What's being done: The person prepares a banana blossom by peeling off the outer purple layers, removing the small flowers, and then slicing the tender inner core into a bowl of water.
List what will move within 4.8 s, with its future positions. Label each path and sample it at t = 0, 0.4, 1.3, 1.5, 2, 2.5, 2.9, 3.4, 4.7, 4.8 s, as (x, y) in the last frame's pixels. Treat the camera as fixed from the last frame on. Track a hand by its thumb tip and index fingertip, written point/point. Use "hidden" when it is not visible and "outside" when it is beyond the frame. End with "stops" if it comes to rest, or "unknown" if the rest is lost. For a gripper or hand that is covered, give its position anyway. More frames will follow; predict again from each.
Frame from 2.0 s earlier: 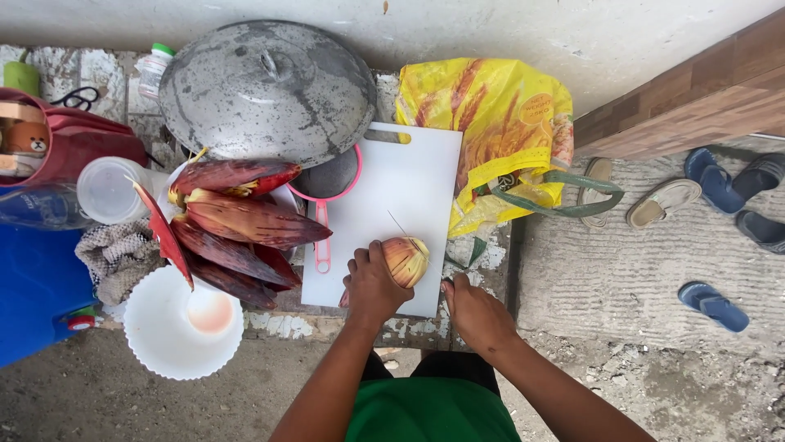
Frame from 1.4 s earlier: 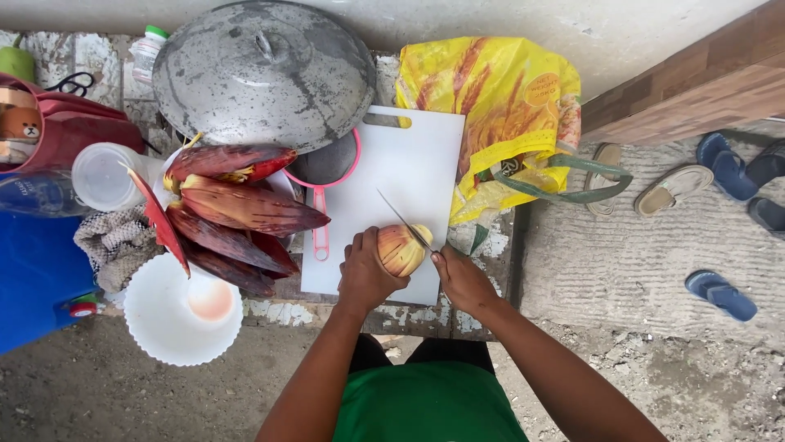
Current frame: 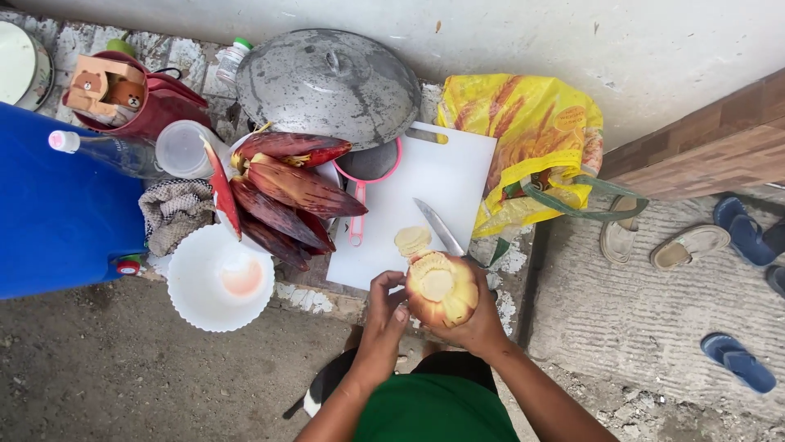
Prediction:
banana blossom: (442, 290) (433, 288) (409, 240) (370, 234) (308, 217) (337, 210) (361, 224) (400, 235) (405, 282) (402, 284)
pale round stem slice: (412, 241) (412, 241) (342, 217) (303, 222) (210, 186) (181, 174) hidden hidden hidden hidden
dark red bract with florets: hidden hidden hidden hidden (268, 216) (252, 209) (267, 221) (219, 217) stops
left hand: (400, 297)/(411, 267) (405, 282)/(417, 276) (365, 257)/(365, 249) (328, 245)/(319, 197) (253, 200)/(259, 206) (220, 179)/(214, 177) (265, 172)/(232, 142) (319, 245)/(294, 199) (427, 333)/(388, 234) (425, 332)/(387, 236)
right hand: (427, 323)/(458, 258) (421, 327)/(438, 251) (379, 286)/(432, 213) (355, 279)/(390, 202) (290, 214)/(316, 175) (332, 199)/(331, 191) (365, 204)/(352, 206) (387, 283)/(430, 192) (442, 285)/(429, 243) (438, 290)/(429, 249)

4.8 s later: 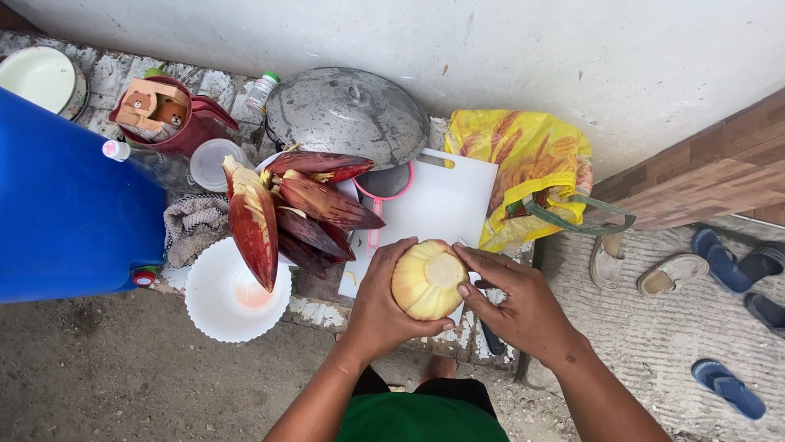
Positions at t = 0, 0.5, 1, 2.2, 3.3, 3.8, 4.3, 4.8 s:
banana blossom: (428, 281) (424, 285) (423, 289) (384, 305) (404, 292) (409, 312) (406, 307) (350, 325)
orange-red bract with florets: hidden hidden hidden (465, 318) (436, 325) (461, 297) (440, 313) (401, 258)
left hand: (449, 326)/(414, 240) (439, 320)/(408, 242) (441, 329)/(410, 251) (343, 309)/(387, 271) (421, 302)/(380, 264) (400, 308)/(398, 270) (430, 321)/(391, 269) (325, 328)/(352, 290)
right hand: (462, 286)/(453, 249) (459, 292)/(444, 242) (465, 283)/(441, 253) (481, 301)/(465, 302) (449, 307)/(445, 286) (467, 279)/(449, 254) (418, 270)/(417, 255) (385, 214)/(383, 214)

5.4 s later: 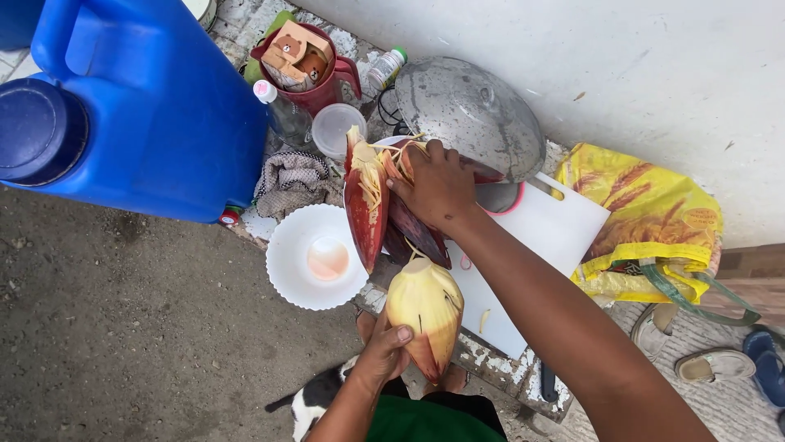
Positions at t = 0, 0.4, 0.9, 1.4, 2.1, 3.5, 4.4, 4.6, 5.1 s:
banana blossom: (426, 313) (450, 327) (499, 350) (568, 344) (509, 295) (511, 291) (498, 317) (501, 320) (494, 335)
black-handled kitchen knife: (547, 373) (547, 373) (547, 373) (547, 373) (548, 327) (537, 299) (570, 307) (558, 291) (618, 289)
orange-red bract with florets: (411, 178) (436, 184) stops
left hand: (409, 331)/(423, 281) (416, 302)/(463, 290) (505, 337)/(543, 343) (534, 319)/(559, 330) (507, 322)/(490, 269) (495, 316)/(500, 271) (489, 339)/(499, 304) (492, 341)/(486, 293) (480, 355)/(480, 302)
right hand: (390, 178)/(412, 145) (462, 288)/(449, 258) (593, 358)/(578, 326) (570, 385)/(619, 326) (545, 363)/(567, 362) (545, 333)/(547, 328) (551, 326)/(543, 341) (543, 322)/(537, 327) (593, 317)/(586, 316)

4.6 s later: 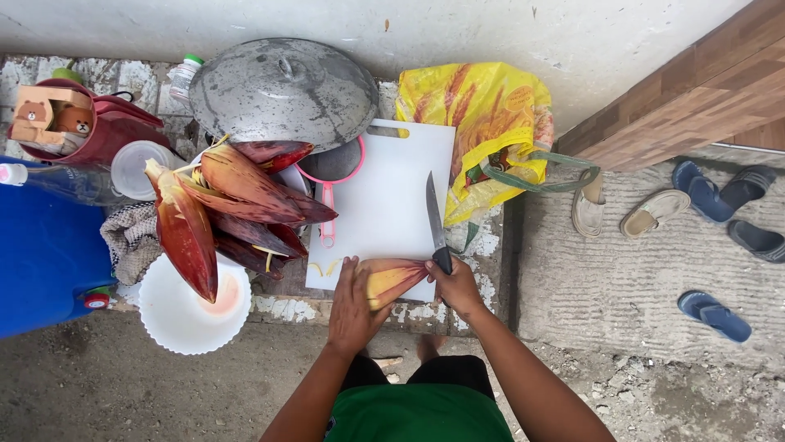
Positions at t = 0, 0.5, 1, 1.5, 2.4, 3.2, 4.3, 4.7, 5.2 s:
banana blossom: (389, 280) (392, 296) (415, 285) (428, 305) (433, 311) (417, 303) (437, 296) (417, 281) (417, 294)
black-handled kitchen knife: (437, 227) (478, 203) (458, 245) (450, 255) (439, 251) (449, 269) (481, 216) (474, 220) (492, 224)
pink and cream bract: hidden hidden hidden hidden hidden (396, 276) (367, 292) (365, 310) (359, 246)
left hand: (392, 302)/(361, 264) (388, 320)/(365, 272) (394, 306)/(387, 291) (398, 305)/(401, 271) (392, 284)/(403, 287) (387, 271)/(393, 281) (409, 322)/(386, 268) (396, 300)/(392, 266) (346, 269)/(356, 293)
right hand: (431, 263)/(430, 270) (464, 240)/(464, 241) (424, 303)/(431, 273) (428, 338)/(445, 287) (431, 346)/(466, 273) (405, 332)/(433, 300) (447, 319)/(442, 266) (391, 306)/(432, 269) (415, 320)/(438, 258)

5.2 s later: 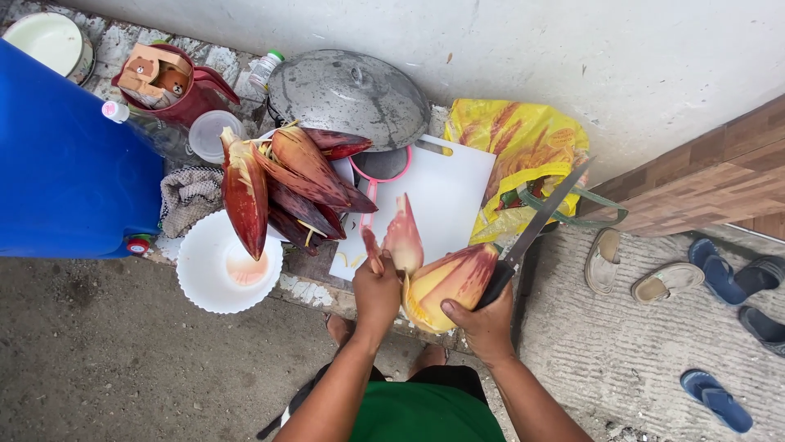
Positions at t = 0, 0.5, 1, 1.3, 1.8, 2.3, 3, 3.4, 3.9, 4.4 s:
banana blossom: (449, 287) (459, 271) (383, 214) (404, 168) (381, 181) (363, 174) (374, 162) (389, 175) (426, 227) (431, 233)
black-handled kitchen knife: (530, 236) (535, 237) (447, 185) (457, 163) (447, 153) (430, 129) (434, 147) (418, 167) (458, 214) (474, 266)
pink and cream bract: (395, 242) (360, 233) (260, 202) (256, 170) (291, 159) (297, 168) stops
bunch of pale yellow florets: hidden (434, 282) (363, 218) (383, 162) (353, 184) (338, 186) (308, 228) (267, 164) (268, 176) (268, 176)
left hand: (384, 257)/(389, 280) (346, 257)/(357, 252) (262, 189)/(279, 207) (228, 164)/(212, 157) (296, 214)/(281, 132) (372, 215)/(320, 164) (317, 203)/(304, 199) (293, 182)/(260, 146) (445, 272)/(387, 196) (439, 251)/(421, 211)
right hand: (446, 309)/(472, 261) (477, 265)/(495, 242) (402, 197)/(413, 183) (419, 153)/(437, 142) (387, 170)/(414, 155) (376, 161)/(397, 148) (390, 142)/(398, 143) (422, 144)/(396, 147) (449, 226)/(420, 229) (487, 293)/(474, 315)

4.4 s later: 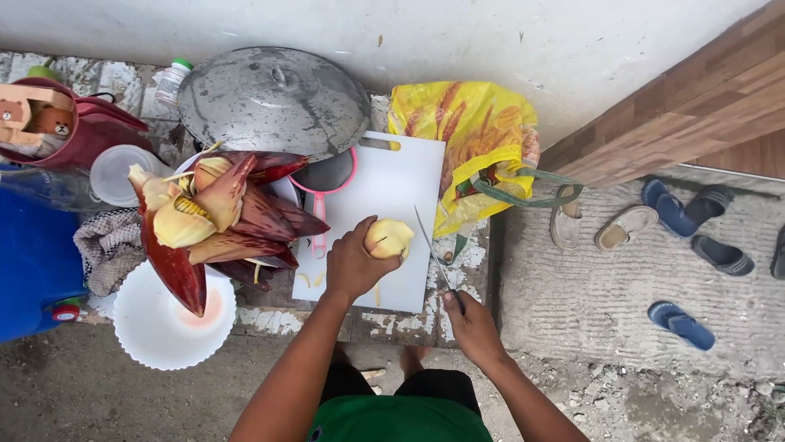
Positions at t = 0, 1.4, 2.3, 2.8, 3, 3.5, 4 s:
banana blossom: (386, 241) (384, 242) (379, 246) (383, 283) (355, 271) (385, 254) (398, 251)
black-handled kitchen knife: (438, 264) (420, 262) (426, 246) (443, 213) (496, 222) (448, 252) (422, 240)
small pale stem slice: hidden (405, 232) (405, 232) (411, 263) (446, 268) (472, 275) (472, 275)
left hand: (398, 260)/(372, 217) (396, 266)/(370, 232) (392, 272)/(369, 230) (402, 314)/(372, 254) (378, 288)/(332, 254) (407, 282)/(369, 234) (387, 242)/(376, 230)
right hand: (454, 292)/(447, 313) (436, 277)/(442, 307) (439, 263)/(435, 266) (412, 247)/(429, 249) (454, 254)/(470, 263) (441, 277)/(435, 268) (421, 277)/(415, 274)

